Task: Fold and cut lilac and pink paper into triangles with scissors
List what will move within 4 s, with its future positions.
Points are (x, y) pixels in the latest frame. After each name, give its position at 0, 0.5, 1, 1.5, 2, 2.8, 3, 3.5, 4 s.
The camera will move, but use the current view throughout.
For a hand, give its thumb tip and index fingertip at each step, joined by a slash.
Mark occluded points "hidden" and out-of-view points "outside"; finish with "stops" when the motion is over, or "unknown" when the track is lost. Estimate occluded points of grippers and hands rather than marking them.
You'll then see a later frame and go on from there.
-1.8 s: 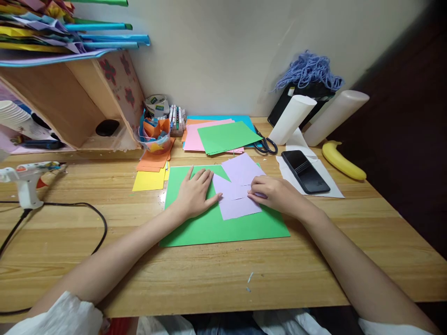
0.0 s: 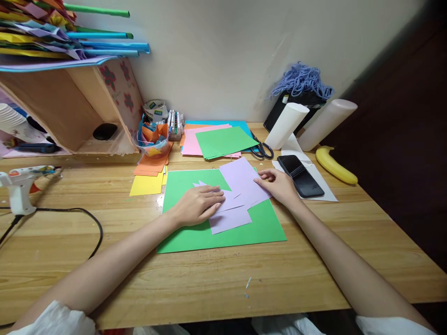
lilac paper sheet: (246, 181) (251, 169) (243, 181) (240, 194) (238, 197) (233, 203) stops
loose stack of lilac paper: (228, 213) (228, 213) (228, 222) (211, 247) stops
left hand: (235, 211)/(243, 205) (236, 212)/(243, 206) (240, 215)/(241, 199) (233, 215)/(236, 209) (238, 215)/(244, 193) (231, 203)/(237, 182) (234, 206)/(240, 185) stops
right hand: (273, 184)/(277, 179) (283, 172)/(285, 167) (273, 181)/(275, 179) (266, 193)/(269, 183) (262, 190)/(262, 173) (256, 205)/(242, 200) (257, 205)/(242, 201) (258, 206)/(241, 197) (259, 206)/(241, 197)

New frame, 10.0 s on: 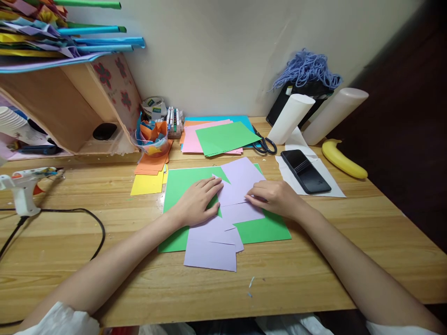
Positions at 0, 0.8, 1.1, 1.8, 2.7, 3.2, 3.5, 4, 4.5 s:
lilac paper sheet: (235, 201) (234, 201) (234, 203) (233, 203) (235, 206) (232, 204) (233, 200) (230, 204) (236, 183)
left hand: (235, 209)/(242, 191) (235, 208)/(240, 189) (237, 211)/(246, 191) (237, 212)/(245, 193) (236, 213)/(243, 198) (236, 212)/(244, 194) (236, 212)/(244, 194) (232, 205)/(241, 191) (232, 197)/(228, 172)
right hand: (265, 199)/(268, 204) (260, 199)/(257, 196) (257, 199)/(253, 193) (255, 197)/(243, 186) (248, 191)/(231, 180) (271, 201)/(251, 192) (288, 209)/(275, 208) (249, 206)/(251, 195) (259, 184)/(260, 174)

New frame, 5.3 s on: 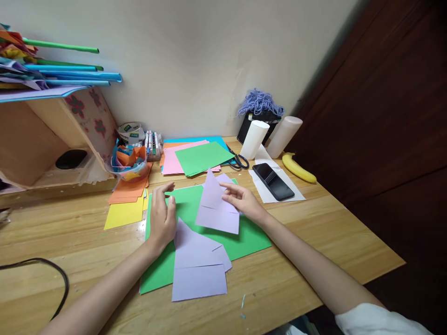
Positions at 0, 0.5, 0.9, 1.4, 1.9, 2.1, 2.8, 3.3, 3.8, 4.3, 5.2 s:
lilac paper sheet: (216, 206) (207, 212) (197, 211) (181, 205) (182, 205) (183, 206) (172, 207) stops
lilac paper sheet: (228, 190) (229, 196) (234, 187) (226, 213) (231, 209) (237, 206) (227, 208) (224, 214) (222, 218) stops
left hand: (189, 202)/(191, 188) (225, 232)/(234, 215) (224, 226)/(224, 211) (216, 219)/(221, 207) (222, 224)/(224, 205) (226, 229)/(226, 204) (224, 232)/(229, 211) (224, 229)/(228, 215) (221, 224)/(225, 218) (224, 230)/(229, 211) (225, 232)/(229, 210)
right hand: (239, 202)/(234, 189) (247, 202)/(253, 187) (254, 188)/(255, 184) (243, 209)/(243, 206) (251, 202)/(253, 200) (257, 200)/(260, 198) (249, 197)/(244, 192) (249, 214)/(236, 211) (246, 220)/(235, 215) stops

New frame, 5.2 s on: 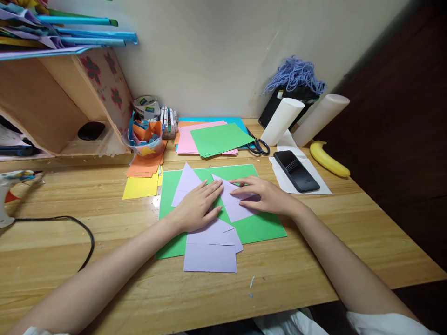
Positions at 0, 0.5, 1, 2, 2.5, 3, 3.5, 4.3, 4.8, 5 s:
lilac paper sheet: (233, 200) (232, 200) (235, 198) (227, 174) (242, 177) (235, 191) (231, 196) (228, 198) stops
left hand: (238, 213)/(243, 192) (238, 215)/(243, 192) (236, 210)/(241, 189) (223, 189)/(225, 168) (233, 211)/(246, 203) (235, 207)/(244, 201) (234, 208)/(242, 205) (234, 209)/(234, 213) (231, 209)/(239, 207) (231, 204)/(236, 205)
right hand: (259, 207)/(247, 200) (259, 207)/(247, 200) (264, 203)/(248, 191) (262, 183)/(263, 172) (272, 173)/(274, 170) (259, 186)/(253, 177) (261, 194)/(241, 182) unknown

